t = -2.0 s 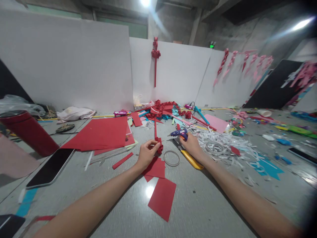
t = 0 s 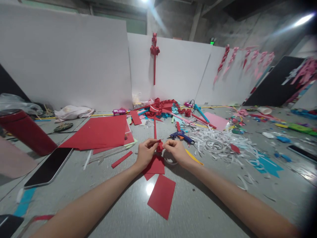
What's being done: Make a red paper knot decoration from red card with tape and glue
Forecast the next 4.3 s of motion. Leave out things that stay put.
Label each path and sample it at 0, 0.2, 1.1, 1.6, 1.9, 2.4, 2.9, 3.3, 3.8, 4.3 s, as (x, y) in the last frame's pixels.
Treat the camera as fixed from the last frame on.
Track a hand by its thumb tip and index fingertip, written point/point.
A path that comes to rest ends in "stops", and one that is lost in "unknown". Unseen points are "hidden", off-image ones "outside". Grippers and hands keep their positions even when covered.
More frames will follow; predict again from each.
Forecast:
left hand: (159, 143)/(160, 142) (159, 145)/(161, 143) (159, 146)/(163, 143) (159, 146)/(163, 144) (158, 147)/(163, 144) (159, 148)/(164, 146) (161, 142)/(161, 146) stops

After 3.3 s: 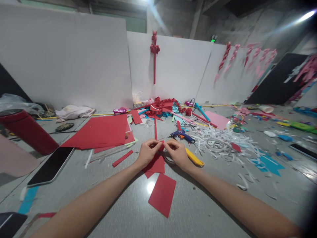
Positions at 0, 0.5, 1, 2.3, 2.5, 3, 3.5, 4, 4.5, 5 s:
blue hot glue gun: (182, 135) (182, 135) (182, 135) (183, 128) (192, 120) (274, 98) (191, 117) (178, 126) stops
right hand: (165, 144)/(163, 147) (165, 144)/(164, 147) (165, 144)/(164, 147) (187, 132)/(187, 131) (189, 127)/(190, 124) (269, 104)/(276, 102) (192, 123)/(192, 119) (181, 128)/(182, 128) (166, 135)/(165, 139) (165, 142)/(163, 145)

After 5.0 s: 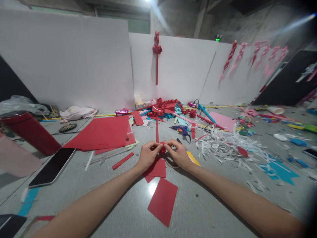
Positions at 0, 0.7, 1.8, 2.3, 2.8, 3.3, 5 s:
red paper stick with knot: (161, 145) (162, 145) (163, 145) (162, 145) (162, 143) (163, 141) (156, 136)
left hand: (163, 145)/(163, 148) (165, 147)/(164, 148) (161, 145)/(161, 151) (160, 143)/(159, 147) (162, 144)/(163, 146) (162, 145)/(159, 156) (168, 155)/(167, 147)
right hand: (166, 145)/(165, 148) (167, 145)/(166, 149) (167, 144)/(166, 149) (167, 144)/(165, 146) (167, 144)/(164, 145) (166, 136)/(166, 139) (151, 107)/(152, 110)

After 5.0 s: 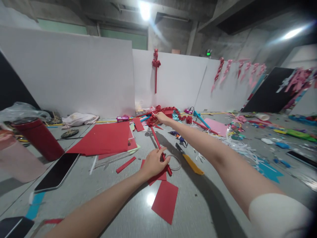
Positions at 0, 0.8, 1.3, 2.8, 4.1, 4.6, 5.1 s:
red paper stick with knot: (157, 140) (157, 122) (155, 130) (150, 118) (147, 121) (152, 131) (154, 134)
left hand: (169, 157)/(167, 150) (145, 136)/(149, 136) (130, 132)/(135, 134) (126, 123)/(132, 122) (139, 134)/(142, 136) (143, 137)/(146, 139) (154, 158)/(158, 159)
right hand: (152, 114)/(153, 116) (179, 100)/(181, 103) (174, 125)/(174, 123) (151, 114)/(152, 119) (147, 130)/(146, 128) (157, 149)/(153, 146) (159, 152)/(157, 148)

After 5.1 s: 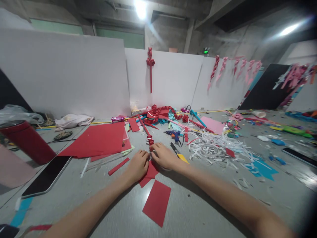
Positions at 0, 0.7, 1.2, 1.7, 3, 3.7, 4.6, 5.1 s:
small red card piece: (150, 171) (150, 171) (150, 171) (146, 168) (147, 162) (147, 163) (136, 150) (141, 156)
thin white tape roll: (167, 165) (167, 165) (167, 165) (167, 165) (167, 165) (167, 165) (163, 163) (153, 157)
left hand: (147, 159)/(151, 160) (145, 141)/(148, 141) (133, 128)/(133, 132) (135, 157)/(141, 153) (144, 155)/(144, 154) (146, 156)/(146, 158) (131, 148)/(134, 151) (137, 154)/(142, 154)
right hand: (152, 153)/(150, 149) (154, 156)/(152, 156) (153, 157)/(152, 158) (146, 172)/(152, 161) (151, 156)/(153, 158) (151, 155)/(154, 160) (159, 168)/(168, 165) (149, 167)/(150, 167)

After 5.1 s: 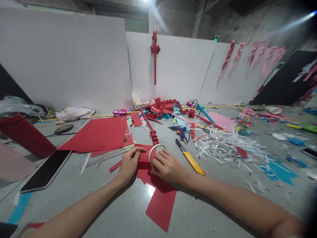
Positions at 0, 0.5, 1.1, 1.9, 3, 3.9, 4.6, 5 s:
thin white tape roll: (158, 155) (155, 155) (156, 153) (158, 158) (163, 153) (160, 159) stops
left hand: (140, 151)/(146, 151) (144, 153)/(149, 153) (146, 155)/(149, 150) (147, 157)/(148, 156) (145, 154)/(146, 154) (151, 162)/(154, 153) (150, 162)/(152, 161) (141, 148)/(141, 150)
right hand: (153, 166)/(153, 165) (153, 167)/(153, 167) (154, 166)/(154, 167) (154, 161)/(151, 152) (158, 157)/(158, 155) (156, 174)/(153, 174) (156, 175)/(152, 177) (158, 175)/(153, 177)

